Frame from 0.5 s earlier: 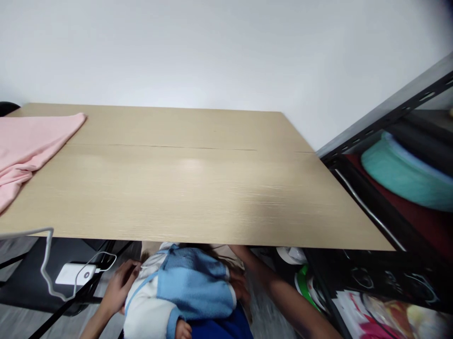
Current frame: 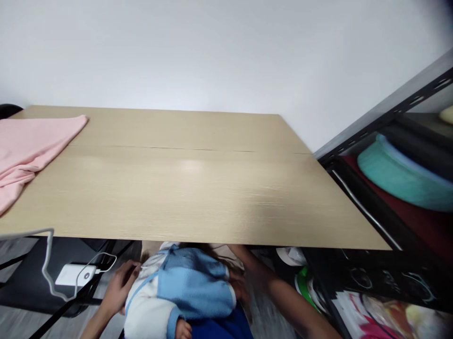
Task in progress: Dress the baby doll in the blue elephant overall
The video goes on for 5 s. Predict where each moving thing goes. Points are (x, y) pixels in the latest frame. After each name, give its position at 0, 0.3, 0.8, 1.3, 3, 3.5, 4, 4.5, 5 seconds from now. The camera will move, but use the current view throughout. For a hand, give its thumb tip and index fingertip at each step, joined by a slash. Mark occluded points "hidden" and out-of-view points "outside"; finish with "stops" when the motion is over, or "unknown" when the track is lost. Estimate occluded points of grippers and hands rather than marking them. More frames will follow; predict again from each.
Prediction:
baby doll in white outfit: (163, 297) (163, 297) (163, 304) (160, 312) hidden hidden (154, 293) stops
blue elephant overall: (194, 284) (194, 284) (194, 284) (192, 274) hidden hidden (192, 278) (191, 275) (189, 275)
left hand: (140, 267)/(142, 268) (139, 268)/(141, 267) (134, 282)/(144, 269) (138, 283)/(149, 270) unknown

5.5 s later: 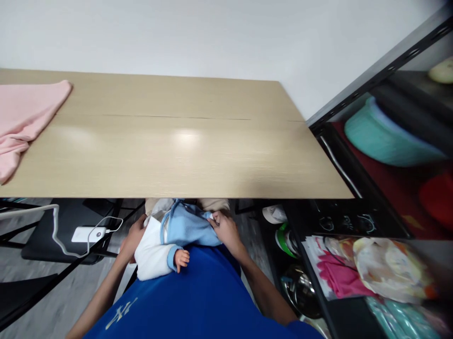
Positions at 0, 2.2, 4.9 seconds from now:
baby doll in white outfit: (160, 241) hidden (187, 161)
blue elephant overall: (190, 226) (218, 203) hidden

